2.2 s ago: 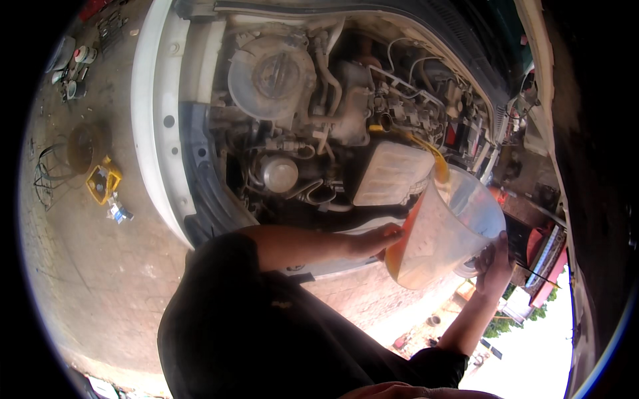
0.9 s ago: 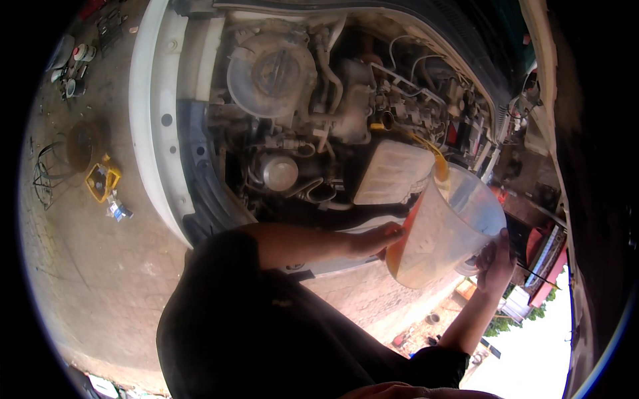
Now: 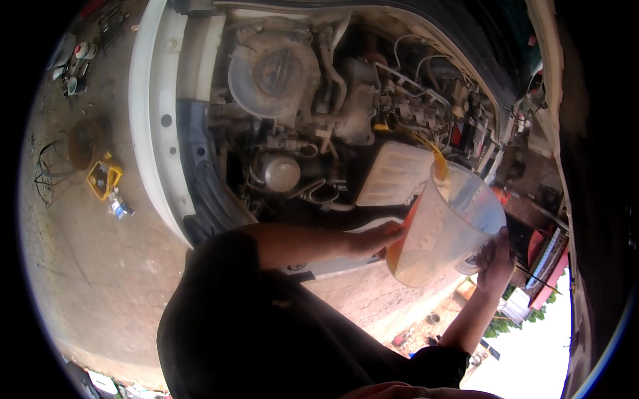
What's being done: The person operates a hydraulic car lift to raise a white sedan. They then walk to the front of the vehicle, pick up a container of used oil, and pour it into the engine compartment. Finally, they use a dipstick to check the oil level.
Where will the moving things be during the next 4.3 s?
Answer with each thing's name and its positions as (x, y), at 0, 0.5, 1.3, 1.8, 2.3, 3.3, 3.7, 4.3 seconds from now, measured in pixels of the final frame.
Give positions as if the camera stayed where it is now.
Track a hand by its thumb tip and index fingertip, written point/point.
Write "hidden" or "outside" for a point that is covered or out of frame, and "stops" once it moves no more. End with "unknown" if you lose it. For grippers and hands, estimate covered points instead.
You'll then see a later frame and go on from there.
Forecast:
translucent plastic measuring jug: (444, 225) (442, 222) (439, 218) stops
left hand: (405, 226)/(407, 235) (403, 223)/(404, 231) (401, 218)/(406, 229) (400, 216)/(405, 225) (400, 214)/(405, 222) (402, 215)/(406, 225) stops
right hand: (506, 231)/(496, 250) (501, 223)/(494, 247) (498, 216)/(492, 237) (494, 214)/(486, 230) (492, 209)/(487, 233) stops

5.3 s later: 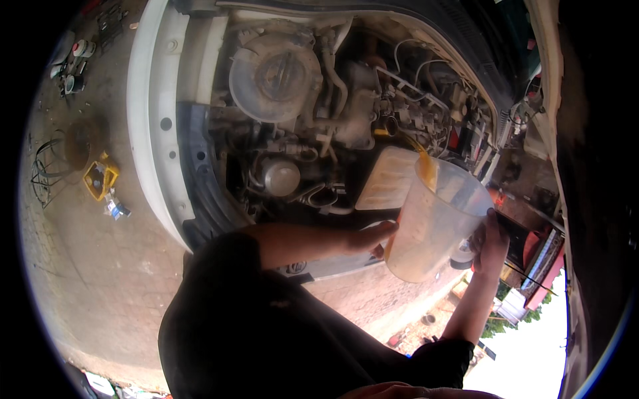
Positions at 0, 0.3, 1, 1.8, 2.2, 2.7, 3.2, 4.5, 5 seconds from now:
right hand: (491, 210)/(487, 233) (492, 210)/(487, 234) (493, 209)/(489, 234) (493, 208)/(489, 226) (493, 206)/(490, 227) (493, 205)/(490, 226) (493, 203)/(491, 226) (488, 189)/(489, 216) (484, 185)/(487, 212)

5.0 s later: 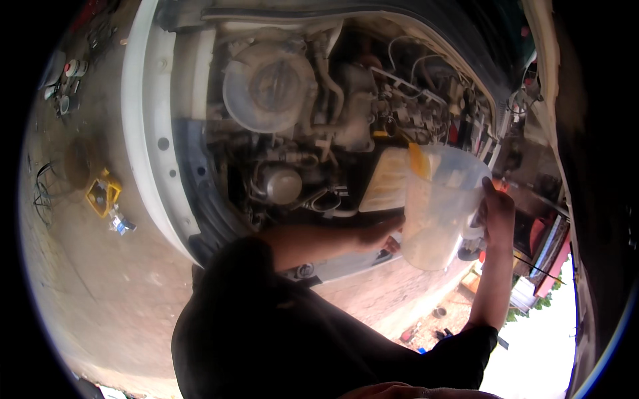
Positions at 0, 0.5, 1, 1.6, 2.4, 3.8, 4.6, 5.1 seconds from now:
translucent plastic measuring jug: (442, 205) (442, 206) (441, 204) (441, 200) (443, 196) (447, 166) (446, 159) (442, 170)
left hand: (409, 214)/(416, 224) (407, 215)/(413, 224) (408, 213)/(414, 224) (408, 210)/(414, 220) (412, 206)/(416, 217) (423, 190)/(430, 207) (429, 187)/(437, 203) (419, 191)/(426, 203)
right hand: (485, 180)/(490, 208) (482, 179)/(487, 206) (481, 175)/(485, 199) (479, 169)/(485, 193) (479, 159)/(487, 185) (451, 117)/(470, 145) (441, 117)/(466, 136) (458, 129)/(473, 159)

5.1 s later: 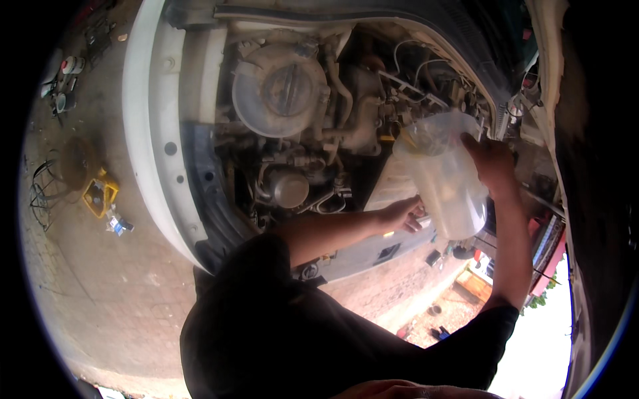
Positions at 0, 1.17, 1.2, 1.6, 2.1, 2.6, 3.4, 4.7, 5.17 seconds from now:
translucent plastic measuring jug: (446, 174) (439, 187) (438, 188) (437, 189) (445, 191) (423, 290) (138, 286) (146, 219) (146, 219)
left hand: (422, 194)/(428, 205) (405, 200)/(405, 205) (404, 200)/(404, 205) (401, 199)/(401, 200) (402, 220)/(399, 204) (362, 365)/(385, 351) (160, 296)/(156, 292) (156, 254)/(142, 246) (304, 267)/(306, 249)
right hand: (464, 136)/(477, 165) (486, 184)/(484, 203) (486, 185)/(484, 205) (486, 193)/(481, 213) (488, 214)/(478, 232) (412, 358)/(403, 338) (230, 340)/(223, 332) (280, 296)/(281, 290) (312, 292)/(310, 286)

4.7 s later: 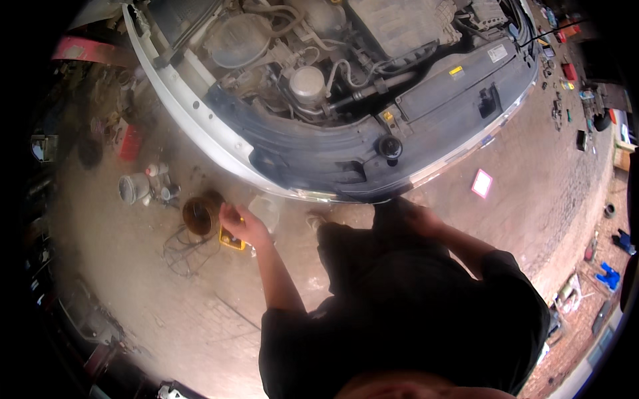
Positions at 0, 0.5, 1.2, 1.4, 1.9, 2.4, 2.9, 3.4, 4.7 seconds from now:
black oil filler cap: (389, 149) (392, 151) (335, 13) (337, 6) outside hidden hidden hidden hidden
left hand: (243, 205)/(231, 203) (397, 161)/(381, 137) (341, 32)/(320, 9) outside (337, 5)/outside outside (338, 4)/(327, 5) (330, 5)/outside (321, 3)/(319, 10)
right hand: (407, 220)/(408, 215) (426, 190)/(423, 186) (422, 139)/(418, 137) (427, 133)/(424, 132) (431, 123)/(428, 123) (432, 121)/(430, 121) (432, 120)/(432, 120) (430, 122)/(432, 120) (458, 176)/(456, 177)

